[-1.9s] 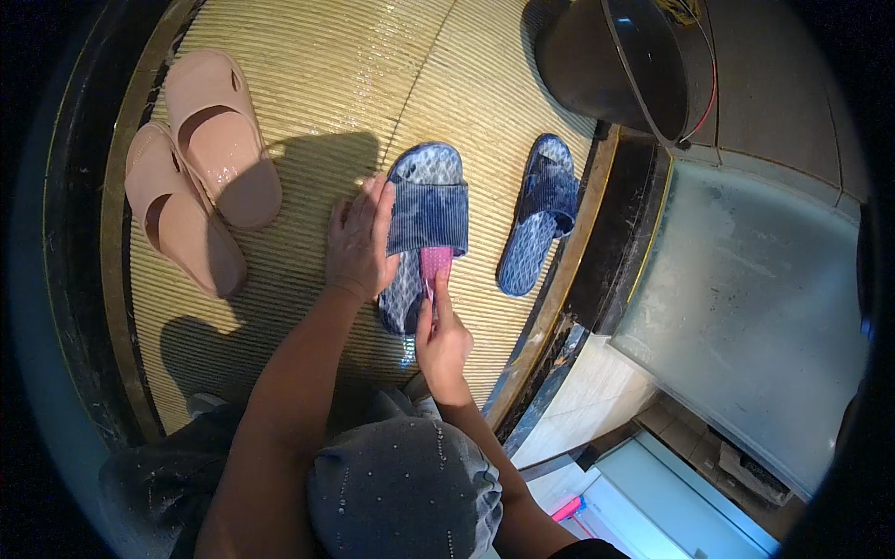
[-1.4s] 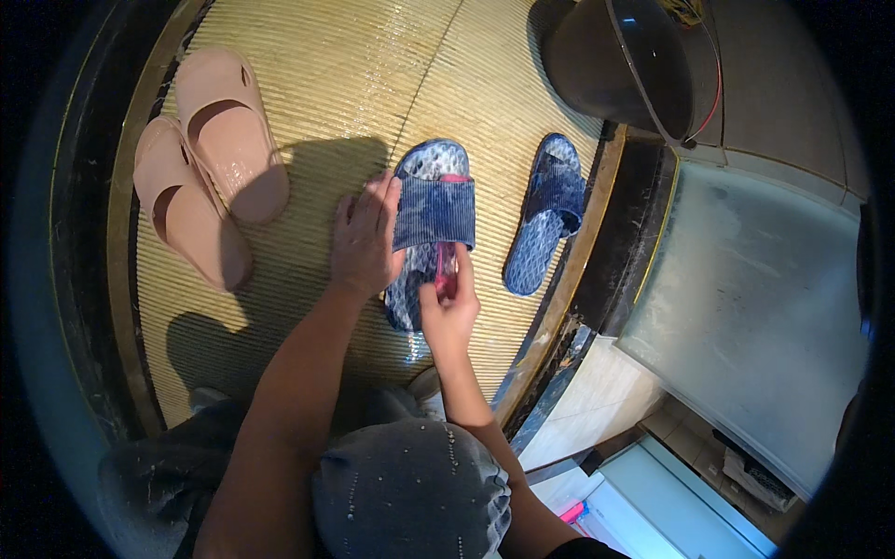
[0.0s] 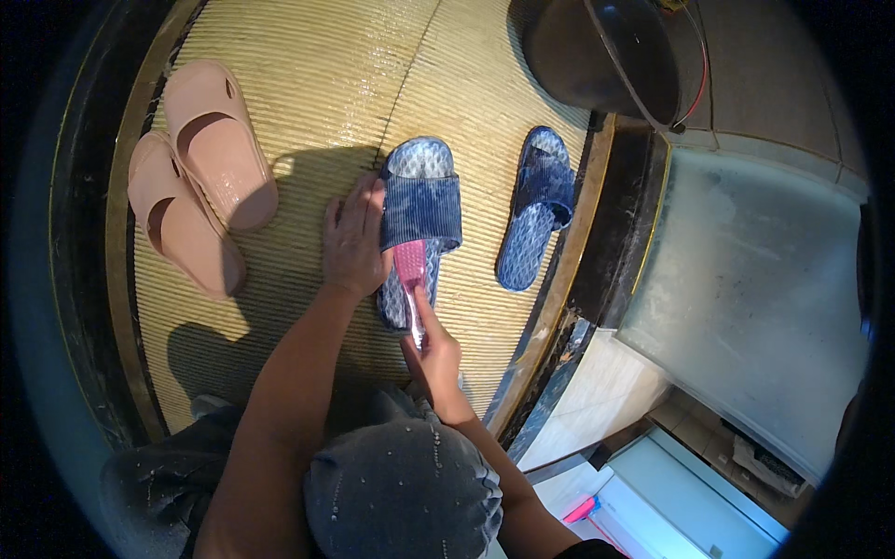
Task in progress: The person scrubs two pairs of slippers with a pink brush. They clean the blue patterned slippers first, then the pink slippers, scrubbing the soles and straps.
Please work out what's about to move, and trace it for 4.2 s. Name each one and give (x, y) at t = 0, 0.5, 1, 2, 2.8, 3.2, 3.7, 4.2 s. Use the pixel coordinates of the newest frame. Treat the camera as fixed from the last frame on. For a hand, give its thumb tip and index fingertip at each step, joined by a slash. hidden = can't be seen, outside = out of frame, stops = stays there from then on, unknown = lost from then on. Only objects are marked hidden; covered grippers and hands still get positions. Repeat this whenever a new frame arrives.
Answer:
pink scrubbing brush: (414, 285) (418, 249) (432, 191) (426, 278) (417, 199) (414, 274) (416, 260) (410, 198)
right hand: (411, 331)/(423, 286) (408, 292)/(430, 249) (421, 257)/(441, 213) (414, 327)/(440, 277) (406, 265)/(422, 228) (410, 315)/(422, 263) (410, 299)/(424, 247) (401, 267)/(419, 213)

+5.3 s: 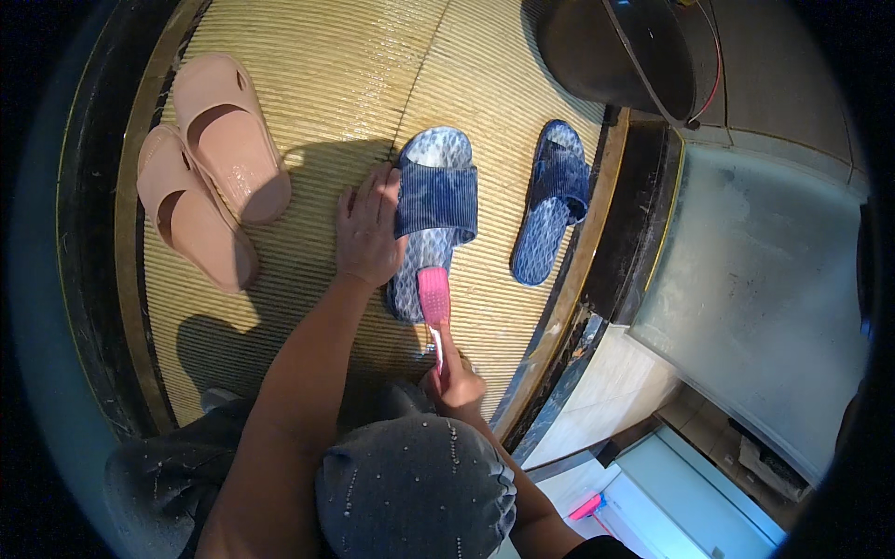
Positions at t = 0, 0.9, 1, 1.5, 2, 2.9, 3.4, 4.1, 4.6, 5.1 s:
pink scrubbing brush: (436, 316) (423, 299) (423, 272) (421, 328) (435, 281) (407, 306) (445, 272) (437, 229) (450, 216) (451, 188)
blue patterned slipper: (432, 218) (430, 219) (434, 218) (427, 218) (429, 217) (405, 200) (398, 178) (407, 188) (415, 186) (414, 185)
left hand: (402, 232)/(394, 171) (401, 231)/(393, 171) (404, 229)/(393, 169) (398, 229)/(387, 170) (400, 228)/(390, 170) (362, 183)/(373, 132) (432, 207)/(420, 190) (411, 177)/(417, 188) (421, 174)/(419, 188) (418, 170)/(429, 172)
right hand: (437, 369)/(449, 327) (426, 356)/(435, 310) (417, 327)/(434, 278) (424, 380)/(435, 339) (430, 336)/(448, 291) (423, 351)/(429, 315) (448, 310)/(448, 285) (434, 264)/(447, 237) (446, 253)/(462, 222) (446, 223)/(462, 195)

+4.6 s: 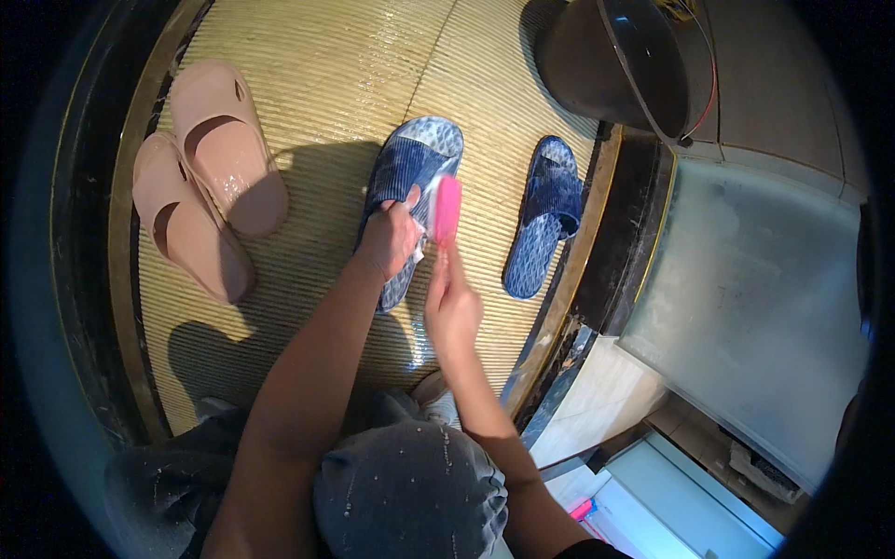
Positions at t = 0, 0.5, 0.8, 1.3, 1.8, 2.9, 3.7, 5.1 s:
pink scrubbing brush: (445, 231) (446, 203) (422, 238) (416, 240) (409, 239) (394, 216) (424, 167) (466, 246)
blue patterned slipper: (410, 200) (408, 199) (408, 200) (405, 198) (407, 199) (408, 203) (408, 203) (430, 212)
left hand: (415, 188)/(413, 201) (413, 184)/(424, 186) (408, 175)/(431, 183) (383, 161)/(434, 167) (357, 162)/(419, 166) (358, 159)/(412, 167) (405, 170)/(430, 189) (228, 88)/(235, 105)
right hand: (440, 267)/(456, 237) (441, 239)/(457, 210) (424, 268)/(439, 235) (418, 280)/(430, 244) (409, 283)/(420, 249) (400, 261)/(409, 222) (433, 201)/(436, 174) (474, 270)/(476, 245)

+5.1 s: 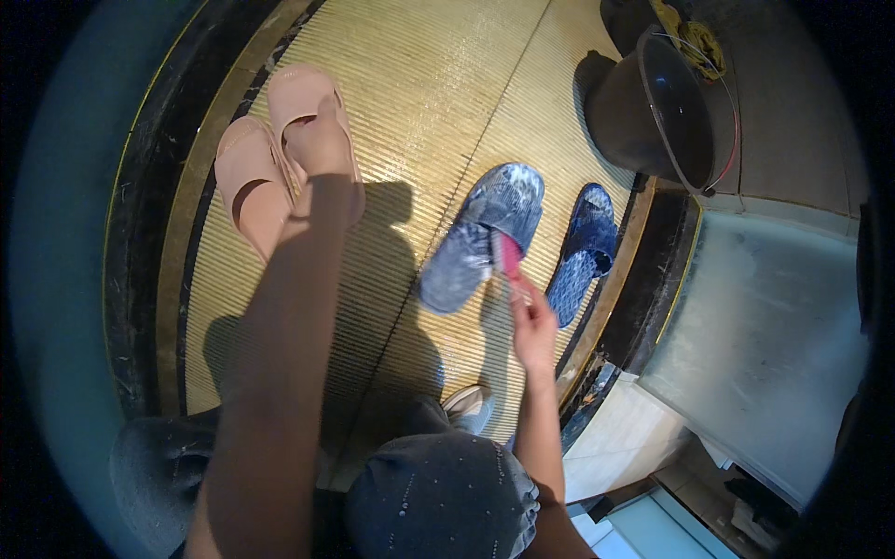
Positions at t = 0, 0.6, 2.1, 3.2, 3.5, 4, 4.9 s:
pink scrubbing brush: (510, 270) (500, 299) (442, 277) (419, 244) (452, 248) (471, 275) (478, 263)
blue patterned slipper: (482, 236) (542, 229) stops
pink slipper: (315, 140) (458, 231) (438, 238) stops
left hand: (316, 98)/(319, 115) (484, 227)/(471, 243) (420, 210)/(454, 207) (383, 209)/(437, 195) (384, 204)/(448, 189) (426, 220)/(446, 206) (446, 224)/(458, 212)
right hand: (516, 291)/(519, 270) (491, 331)/(503, 312) (438, 317)/(448, 288) (427, 274)/(431, 250) (454, 283)/(460, 253) (467, 308)/(474, 287) (467, 294)/(483, 267)

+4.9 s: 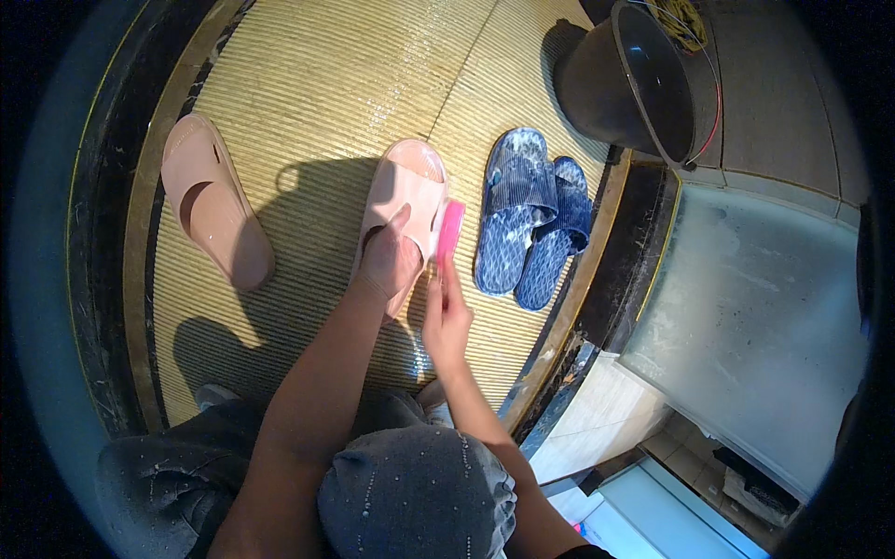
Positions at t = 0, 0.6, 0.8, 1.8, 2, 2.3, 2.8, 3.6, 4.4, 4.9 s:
pink scrubbing brush: (446, 247) (437, 245) (431, 199) (401, 257) (401, 213) (393, 232) (419, 173) (432, 179) (439, 184) (436, 169)
left hand: (410, 207)/(423, 193) (409, 210)/(425, 206) (407, 205)/(434, 207) (369, 184)/(416, 186) (359, 188)/(416, 176) (364, 184)/(412, 173) (363, 177)/(410, 158) (372, 175)/(423, 152) (371, 180)/(431, 167) (389, 177)/(428, 156)
right hand: (435, 281)/(452, 251) (439, 290)/(448, 251) (428, 240)/(440, 207) (402, 292)/(414, 254) (400, 244)/(409, 213) (395, 272)/(406, 233) (415, 200)/(425, 178) (428, 206)/(439, 192) (436, 204)/(447, 184) (430, 200)/(441, 180)

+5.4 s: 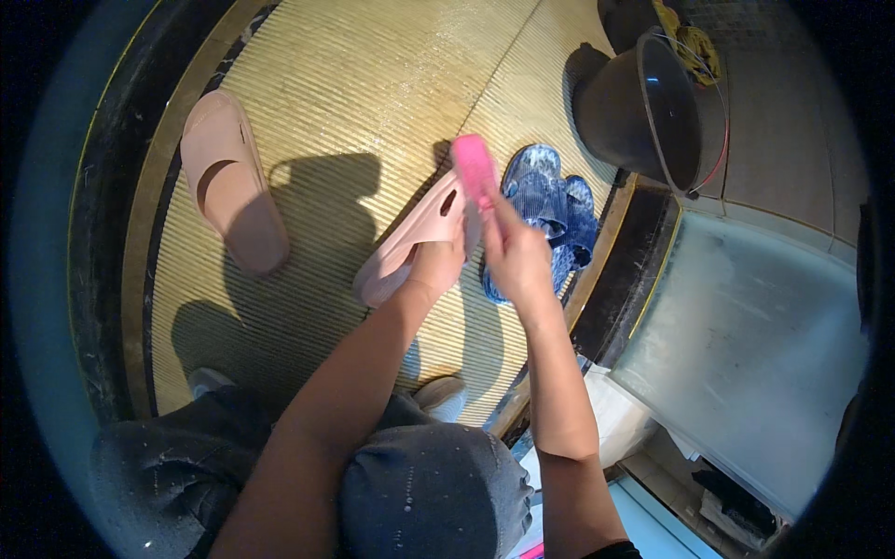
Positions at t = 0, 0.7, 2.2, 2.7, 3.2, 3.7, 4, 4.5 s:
pink scrubbing brush: (477, 182) (475, 202) (489, 282) (474, 283) (419, 289) (422, 268) (426, 233) (442, 258)
pink slipper: (418, 238) (433, 237) (414, 210) (408, 197) (402, 198) (410, 196) stops
left hand: (463, 214)/(461, 187) (473, 235)/(480, 207) (460, 221)/(431, 208) (459, 169)/(436, 170) (383, 135)/(384, 105) (389, 137)/(390, 103) (392, 144)/(400, 113) (392, 150)/(378, 97)
right hand: (482, 220)/(486, 191) (483, 245)/(487, 221) (480, 307)/(490, 285) (470, 310)/(477, 287) (421, 317)/(424, 297) (423, 296)/(429, 270) (423, 251)/(430, 225) (444, 286)/(450, 259)

